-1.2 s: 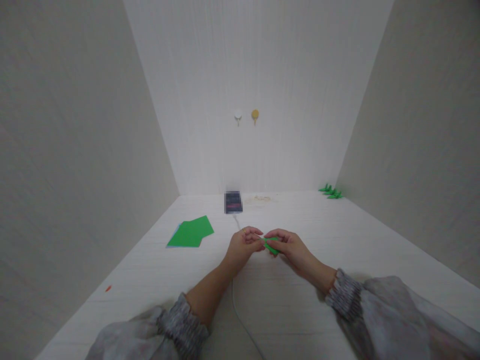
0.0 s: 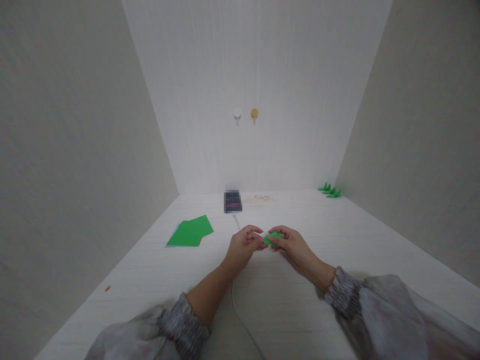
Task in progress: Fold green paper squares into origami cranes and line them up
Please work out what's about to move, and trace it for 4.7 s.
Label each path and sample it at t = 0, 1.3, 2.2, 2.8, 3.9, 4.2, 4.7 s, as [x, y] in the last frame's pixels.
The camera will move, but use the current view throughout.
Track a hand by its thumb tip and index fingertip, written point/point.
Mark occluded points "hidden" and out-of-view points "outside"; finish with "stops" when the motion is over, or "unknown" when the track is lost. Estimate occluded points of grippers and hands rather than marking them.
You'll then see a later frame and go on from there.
left hand: [265, 239]/[261, 233] [268, 240]/[261, 230] [266, 241]/[261, 240] [267, 241]/[262, 240] [270, 244]/[265, 241] stops

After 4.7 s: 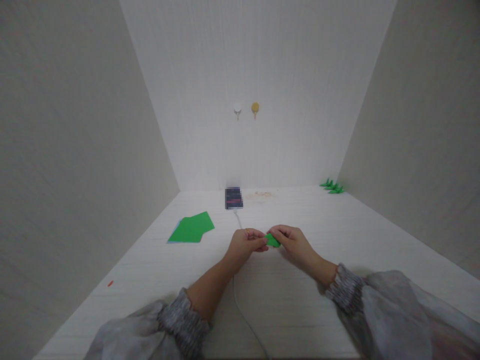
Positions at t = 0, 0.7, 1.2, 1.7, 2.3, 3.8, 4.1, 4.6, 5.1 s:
folded green origami paper: [272, 240] [272, 240] [273, 242] [270, 230] stops
left hand: [270, 240]/[266, 238] [270, 239]/[267, 238] [272, 241]/[267, 240] [267, 234]/[262, 235] [271, 238]/[267, 244] [268, 241]/[267, 237] [269, 240]/[266, 234] [270, 240]/[260, 230] [267, 237]/[264, 235]
right hand: [271, 231]/[269, 239] [270, 231]/[269, 239] [270, 232]/[271, 241] [268, 232]/[269, 238] [273, 228]/[276, 239] stops

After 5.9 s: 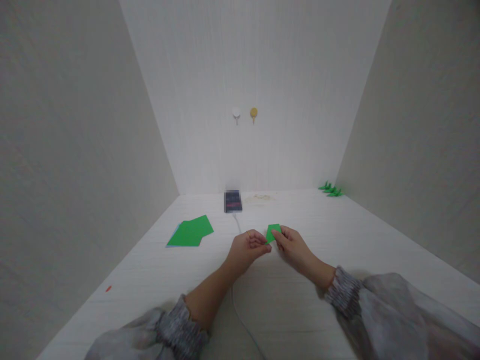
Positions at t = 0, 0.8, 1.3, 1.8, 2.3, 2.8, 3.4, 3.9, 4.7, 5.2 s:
folded green origami paper: [273, 233] [273, 232] [273, 233] [274, 231] [274, 233] [274, 232] [272, 236] [274, 233] [265, 244] [267, 247]
left hand: [271, 248]/[265, 243] [267, 245]/[263, 241] [266, 243]/[262, 238] [262, 235]/[256, 231] [264, 238]/[256, 230] [267, 239]/[257, 231] [270, 244]/[258, 231] [273, 242]/[258, 231] [265, 242]/[259, 236] [265, 240]/[262, 238]
right hand: [272, 230]/[277, 241] [269, 235]/[274, 242] [269, 234]/[274, 245] [270, 232]/[275, 244] [269, 235]/[275, 245] [269, 234]/[276, 246] [270, 232]/[272, 245] [273, 226]/[275, 241] [267, 241]/[267, 245] [271, 240]/[270, 240]

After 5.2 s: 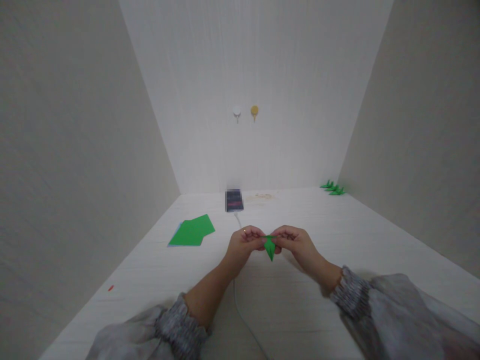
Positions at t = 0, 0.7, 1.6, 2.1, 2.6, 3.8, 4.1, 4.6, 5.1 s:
folded green origami paper: [269, 246] [272, 248] [271, 248] [269, 248] [269, 247] [267, 256] [267, 253] [269, 246] [268, 245]
left hand: [267, 239]/[264, 237] [269, 246]/[266, 239] [266, 240]/[266, 238] [268, 241]/[259, 231] [267, 239]/[258, 230] [266, 245]/[249, 233] [263, 243]/[246, 233] [266, 244]/[264, 238] [267, 238]/[266, 242]
right hand: [273, 239]/[272, 239] [275, 241]/[275, 240] [274, 239]/[273, 240] [273, 240]/[269, 239] [270, 240]/[271, 246] [266, 248]/[269, 252] [269, 246]/[270, 252] [273, 238]/[270, 239] [270, 244]/[272, 235]

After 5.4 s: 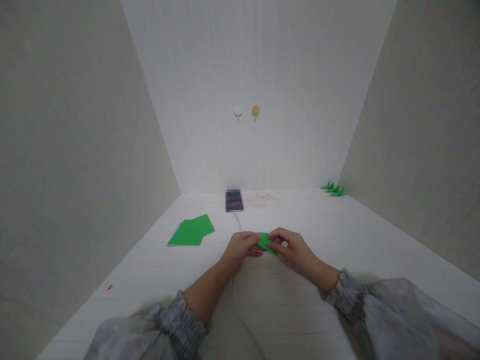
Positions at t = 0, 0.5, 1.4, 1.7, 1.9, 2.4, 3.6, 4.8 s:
folded green origami paper: [265, 242] [264, 235] [261, 236] [262, 235] [261, 232] [262, 232] [267, 233] [263, 243]
left hand: [261, 236]/[263, 241] [260, 235]/[257, 236] [266, 238]/[259, 237] [266, 239]/[260, 235] [266, 238]/[258, 231] [267, 238]/[258, 230] [261, 240]/[262, 225] [266, 236]/[265, 236]
right hand: [268, 244]/[269, 241] [271, 233]/[268, 239] [266, 239]/[267, 233] [271, 234]/[272, 226] [271, 234]/[270, 231] [271, 235]/[269, 232] [270, 244]/[263, 239] [267, 250]/[260, 253]

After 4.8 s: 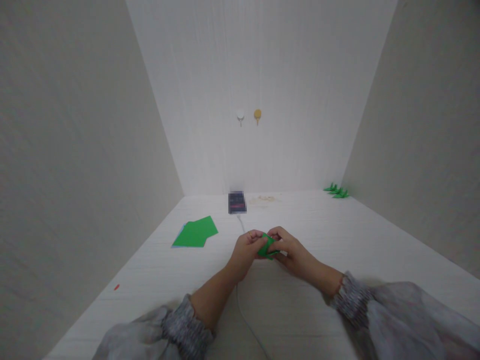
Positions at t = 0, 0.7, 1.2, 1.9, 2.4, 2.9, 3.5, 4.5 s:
folded green origami paper: [268, 246] [272, 245] [266, 239] [267, 233] [270, 237] [265, 234] [264, 241] [268, 234]
left hand: [270, 239]/[269, 239] [266, 234]/[267, 234] [259, 230]/[258, 228] [271, 238]/[261, 228] [269, 235]/[267, 230] [265, 233]/[259, 231] [262, 240]/[261, 238] [262, 234]/[260, 232]
right hand: [271, 253]/[264, 256] [275, 250]/[265, 248] [270, 252]/[265, 249] [274, 240]/[271, 243] [274, 241]/[270, 235] [274, 240]/[271, 236] [275, 248]/[275, 250] [271, 236]/[275, 239]

